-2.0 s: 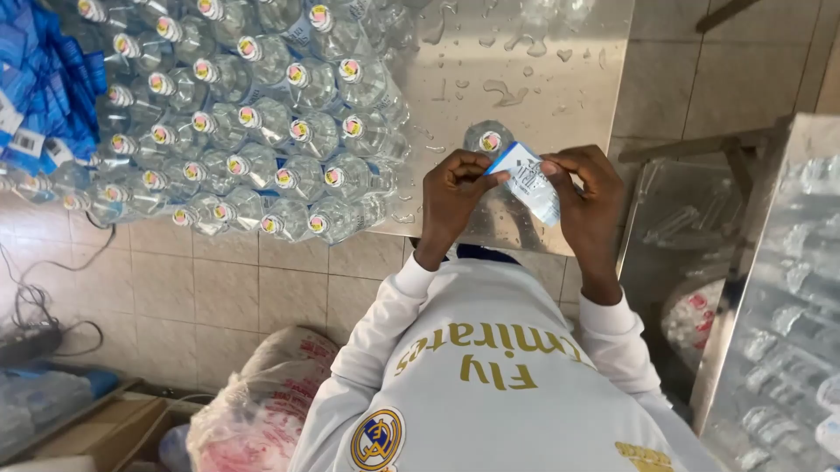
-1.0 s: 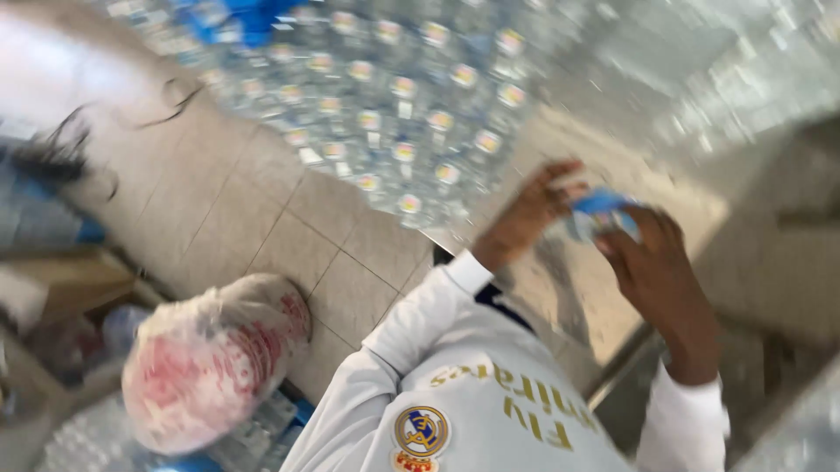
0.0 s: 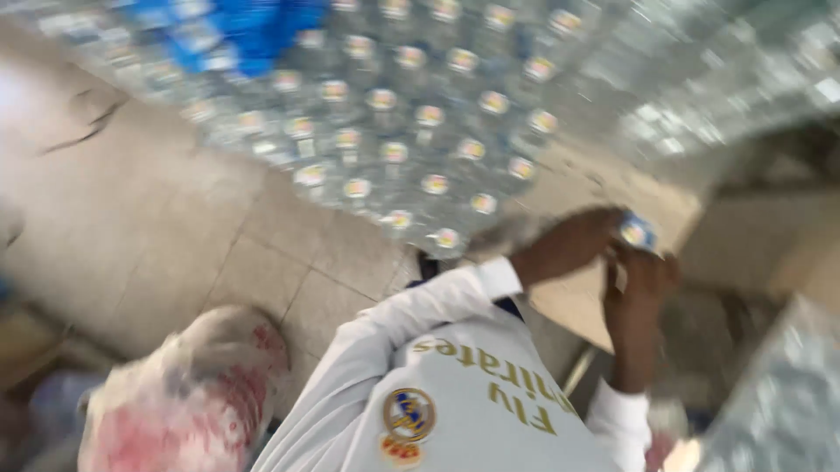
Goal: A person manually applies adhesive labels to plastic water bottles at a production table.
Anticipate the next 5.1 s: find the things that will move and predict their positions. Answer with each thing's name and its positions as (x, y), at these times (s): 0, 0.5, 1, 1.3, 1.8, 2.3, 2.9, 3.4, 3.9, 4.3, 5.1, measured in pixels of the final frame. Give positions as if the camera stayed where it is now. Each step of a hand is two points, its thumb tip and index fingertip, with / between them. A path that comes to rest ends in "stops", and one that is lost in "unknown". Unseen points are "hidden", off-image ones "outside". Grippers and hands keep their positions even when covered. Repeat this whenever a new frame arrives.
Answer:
clear plastic water bottle: (633, 236) (633, 236) (637, 232) (643, 229) (644, 231) (645, 230) (644, 228) (627, 231) (602, 192) (566, 90) (566, 90)
blue and white label sleeve: (637, 231) (627, 226) (630, 227) (632, 219) (631, 225) (624, 217) (618, 215) (599, 220) (575, 198) hidden hidden
clear plastic water bottle: hidden hidden hidden hidden hidden hidden hidden hidden (786, 98) (786, 98) (680, 129)
left hand: (615, 242)/(633, 212) (607, 221)/(612, 203) (610, 225)/(621, 205) (617, 224)/(616, 202) (616, 221)/(612, 206) (604, 222)/(612, 202) (601, 229)/(607, 207) (588, 234)/(590, 224) (571, 204)/(572, 199) (561, 277)/(569, 269) (661, 223)/(649, 141)
right hand: (610, 257)/(612, 241) (655, 234)/(661, 217) (653, 236)/(649, 215) (655, 241)/(650, 215) (664, 232)/(655, 211) (663, 241)/(646, 218) (666, 238)/(634, 212) (596, 258)/(635, 224) (560, 207)/(604, 190) (579, 124)/(606, 80) (641, 140)/(734, 97)

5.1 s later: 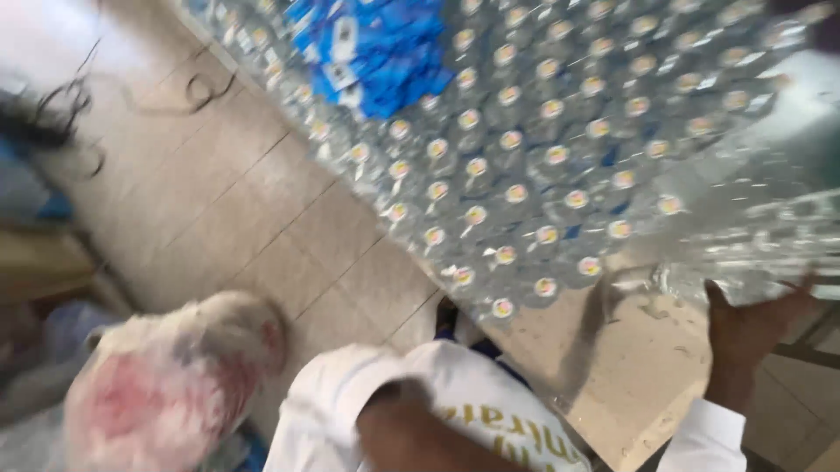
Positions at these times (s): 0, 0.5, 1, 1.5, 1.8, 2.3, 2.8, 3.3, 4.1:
clear plastic water bottle: (748, 282) (667, 332) (673, 333) (663, 329) stops
blue and white label sleeve: hidden hidden (438, 135) (613, 313) (644, 362) (707, 356) (698, 375) (685, 375) (711, 354)
left hand: (756, 387)/(762, 312) (317, 95)/(329, 63) (409, 127)/(404, 121) (616, 259)/(625, 294) (666, 322)/(639, 357) (662, 298)/(676, 307) (698, 397)/(728, 345) (686, 379)/(672, 361) (685, 329)/(693, 328)
right hand: (707, 280)/(813, 273) (642, 335)/(730, 319) (704, 341)/(746, 325) (617, 324)/(632, 342) (667, 339)/(661, 367) (785, 393)/(743, 382) (694, 374)/(734, 344) (694, 374)/(723, 357) (725, 374)/(742, 371)

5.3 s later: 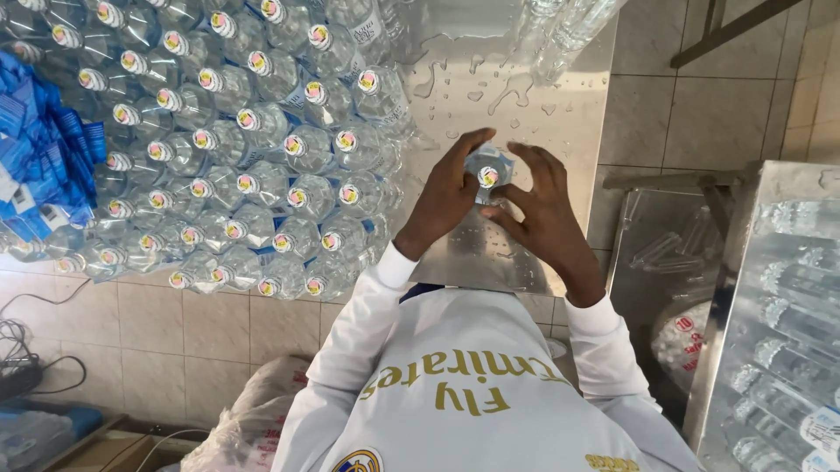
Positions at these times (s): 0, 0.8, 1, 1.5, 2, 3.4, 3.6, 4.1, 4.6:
clear plastic water bottle: (487, 177) (485, 179) (484, 179) (483, 179) (484, 182) (456, 98) (413, 46) (381, 36) (381, 36)
blue and white label sleeve: (488, 168) (483, 170) (480, 169) (478, 169) (476, 174) (448, 115) (416, 66) hidden hidden
clear plastic water bottle: hidden hidden hidden hidden hidden outside outside outside (548, 54)
left hand: (468, 175)/(492, 127) (469, 189)/(472, 145) (470, 195)/(471, 156) (459, 185)/(466, 153) (459, 190)/(462, 159) (431, 219)/(432, 212) (387, 271)/(391, 261) (155, 328)/(151, 326) (15, 205)/outside
right hand: (479, 211)/(498, 194) (502, 193)/(516, 153) (505, 186)/(509, 153) (507, 183)/(511, 147) (515, 177)/(498, 155) (429, 141)/(466, 98) (413, 97)/(428, 43) outside unknown

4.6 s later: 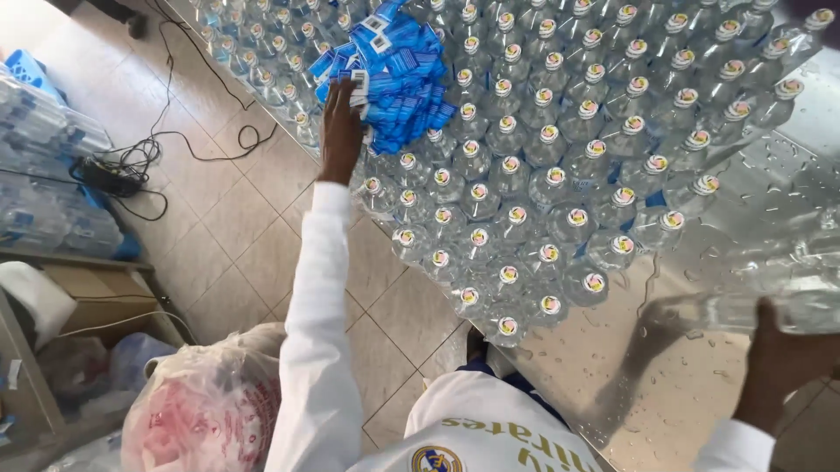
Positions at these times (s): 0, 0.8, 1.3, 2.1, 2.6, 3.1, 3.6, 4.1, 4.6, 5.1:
clear plastic water bottle: (826, 312) (708, 339) (719, 340) (719, 340) (719, 340) (719, 340) (719, 340) (719, 340) (719, 340) (732, 344)
blue and white label sleeve: hidden (530, 201) (674, 347) (677, 384) (719, 389) (733, 390) (791, 364) (767, 350) (781, 343) (756, 351)
left hand: (354, 118)/(356, 83) (506, 206)/(503, 191) (652, 333)/(648, 322) (710, 353)/(679, 391) (731, 401)/(713, 371) (757, 418)/(742, 372) (791, 358)/(771, 305) (755, 324)/(758, 316) (756, 336)/(785, 312) (747, 326)/(755, 316)

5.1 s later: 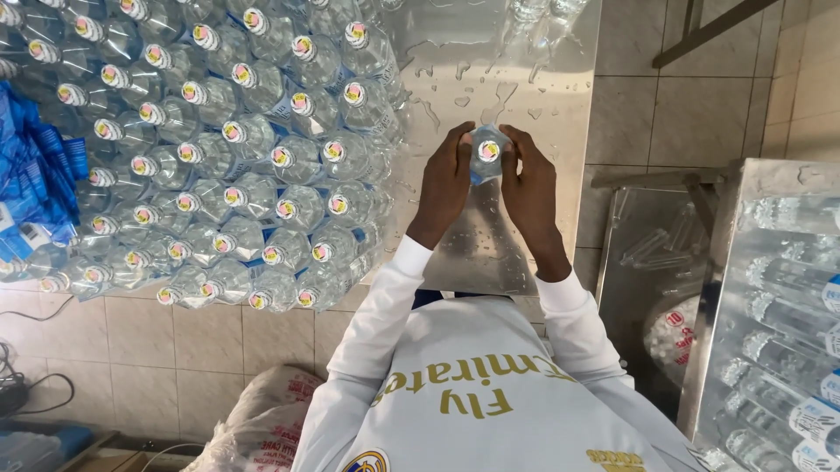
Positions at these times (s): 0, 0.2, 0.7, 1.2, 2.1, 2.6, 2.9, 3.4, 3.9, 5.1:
clear plastic water bottle: (487, 153) (486, 153) (485, 155) (485, 158) (486, 157) (479, 127) (414, 12) outside stops
blue and white label sleeve: (487, 156) (485, 153) (481, 156) (477, 164) (473, 175) (466, 143) (413, 38) hidden hidden hidden
clear plastic water bottle: hidden hidden hidden hidden hidden hidden outside outside (492, 52) (463, 169)
left hand: (466, 141)/(474, 123) (462, 149)/(470, 129) (455, 154)/(468, 130) (454, 162)/(467, 132) (454, 171)/(458, 138) (443, 203)/(435, 167) (406, 294)/(423, 271) (196, 350)/(215, 322) outside (347, 236)/(301, 165)
right hand: (510, 147)/(502, 126) (510, 153)/(504, 130) (508, 169)/(509, 133) (482, 189)/(514, 136) (464, 193)/(518, 133) (455, 160)/(502, 109) (400, 63)/(434, 12) outside (457, 83)/(499, 2) (400, 220)/(416, 161)

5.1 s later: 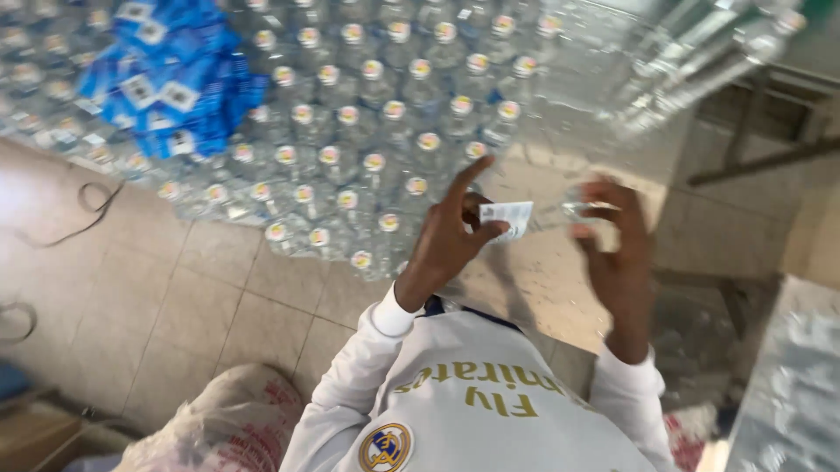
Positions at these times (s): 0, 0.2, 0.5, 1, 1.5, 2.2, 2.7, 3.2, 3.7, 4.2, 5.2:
blue and white label sleeve: (505, 219) (542, 255) (570, 232) (545, 251) (576, 260) (583, 236) (602, 228) (622, 193) (604, 192) (606, 190) (590, 199)
left hand: (503, 226)/(485, 158) (549, 251)/(544, 181) (541, 228)/(544, 215) (570, 238)/(580, 232) (562, 220)/(569, 256) (601, 242)/(583, 221) (594, 220)/(587, 214) (609, 187)/(592, 173) (598, 184)/(602, 177) (588, 185)/(603, 170) (569, 194)/(580, 175)
right hand: (562, 223)/(593, 179) (532, 219)/(543, 220) (616, 200)/(609, 199) (523, 260)/(535, 266) (606, 218)/(604, 261) (604, 232)/(624, 218) (623, 223)/(633, 217) (652, 205)/(655, 200) (624, 200)/(630, 187) (623, 207)/(632, 184) (593, 221)/(619, 196)

